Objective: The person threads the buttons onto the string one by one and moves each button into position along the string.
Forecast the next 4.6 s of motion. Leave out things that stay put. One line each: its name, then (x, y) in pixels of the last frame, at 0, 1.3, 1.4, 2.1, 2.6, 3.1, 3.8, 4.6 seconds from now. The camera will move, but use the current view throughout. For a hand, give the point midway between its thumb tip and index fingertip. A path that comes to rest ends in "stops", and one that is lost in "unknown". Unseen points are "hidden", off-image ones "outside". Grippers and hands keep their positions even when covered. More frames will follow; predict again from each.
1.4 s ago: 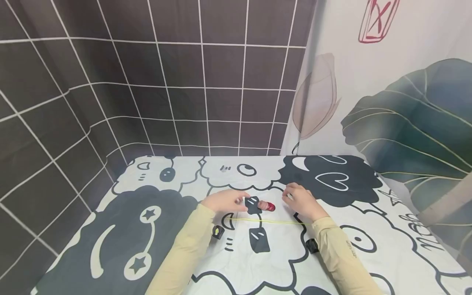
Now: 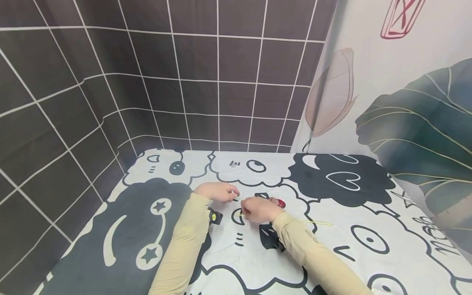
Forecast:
thin yellow string: (306, 221) (290, 218) stops
pinkish-brown button: hidden (270, 197) (271, 197) (263, 194) (266, 188) (270, 186) stops
left hand: (239, 197) (276, 200) (277, 203) (268, 202) (270, 191) (275, 189) stops
right hand: (249, 216) (282, 199) (283, 198) (287, 198) (285, 195) stops

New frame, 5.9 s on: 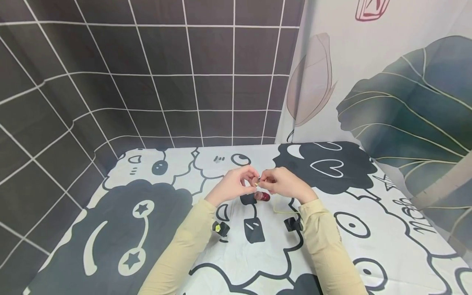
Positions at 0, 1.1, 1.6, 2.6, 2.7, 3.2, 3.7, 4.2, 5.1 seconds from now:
thin yellow string: (274, 209) (274, 209) (274, 209) (274, 209) (274, 209) (272, 205) (271, 201) (259, 195) (257, 200)
pinkish-brown button: (254, 181) (254, 181) (255, 178) (257, 180) (258, 180) (259, 182) (262, 186) (268, 194) (274, 201)
left hand: (260, 184) (263, 184) (263, 183) (258, 182) (257, 182) (249, 183) (240, 190) (229, 191) (217, 192)
right hand: (265, 187) (264, 185) (264, 183) (262, 180) (263, 180) (264, 181) (267, 185) (274, 195) (284, 204)

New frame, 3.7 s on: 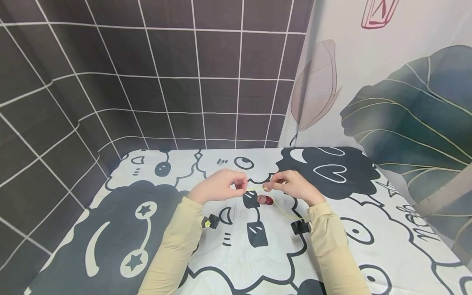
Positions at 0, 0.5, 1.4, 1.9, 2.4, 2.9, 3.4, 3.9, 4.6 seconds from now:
thin yellow string: (276, 204) (264, 197) (261, 202) (260, 204) (259, 204) (259, 205) (260, 205) (261, 207) (261, 212)
pinkish-brown button: (267, 188) (273, 197) (278, 204) (284, 208) (288, 209) stops
left hand: (245, 192) (233, 194) (222, 194) (216, 193) (212, 191) (209, 190) (213, 189) (223, 188) (234, 185)
right hand: (272, 188) (278, 199) (288, 208) (294, 210) (297, 212) (300, 212) (301, 202) (278, 181) (241, 187)

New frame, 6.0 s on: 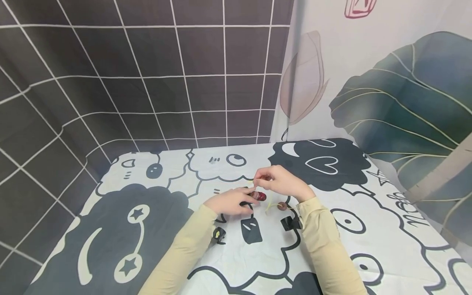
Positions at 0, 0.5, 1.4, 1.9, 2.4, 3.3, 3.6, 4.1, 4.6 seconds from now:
pinkish-brown button: (255, 195) (255, 196) (250, 197) (246, 189) (243, 180) stops
left hand: (258, 209) (257, 209) (251, 205) (248, 195) (249, 185) stops

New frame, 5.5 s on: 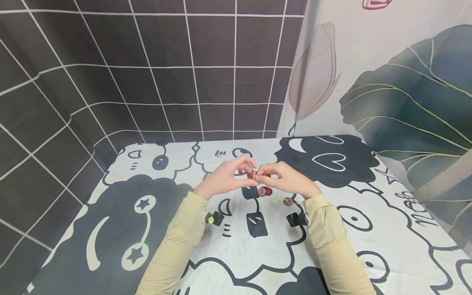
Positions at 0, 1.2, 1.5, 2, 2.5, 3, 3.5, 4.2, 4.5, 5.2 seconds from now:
thin yellow string: (277, 201) (276, 201) (275, 200) (271, 192) (260, 174) (262, 182) (261, 189) (259, 192) stops
pinkish-brown button: (253, 174) (258, 175) (259, 175) (264, 174) (268, 175) (275, 189) (284, 197) (285, 202) stops
left hand: (259, 178) (256, 176) (254, 176) (250, 176) (246, 174) (241, 176) (236, 174) (235, 175) (235, 175) (242, 172)
right hand: (261, 182) (263, 177) (265, 177) (269, 175) (274, 177) (281, 190) (290, 196) (299, 199) (290, 186) (251, 172)

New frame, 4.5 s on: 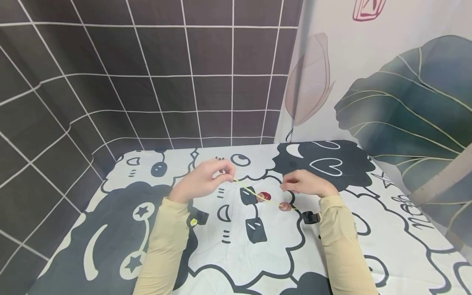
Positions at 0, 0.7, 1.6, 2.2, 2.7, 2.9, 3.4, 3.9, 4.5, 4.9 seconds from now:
thin yellow string: (257, 195) (256, 198) (267, 206) (274, 202) (274, 203) stops
pinkish-brown button: (260, 197) (260, 197) (260, 197) (260, 197) (260, 197) (260, 198) (261, 197) (256, 192) (255, 189) (254, 187)
left hand: (234, 179) (241, 176) (252, 178) (260, 200) (267, 211) (268, 212) (265, 202) (259, 196) (255, 220) (260, 192)
right hand: (288, 190) (249, 177) (256, 180) (260, 180) (260, 185) (260, 187) (263, 185) (269, 182) stops

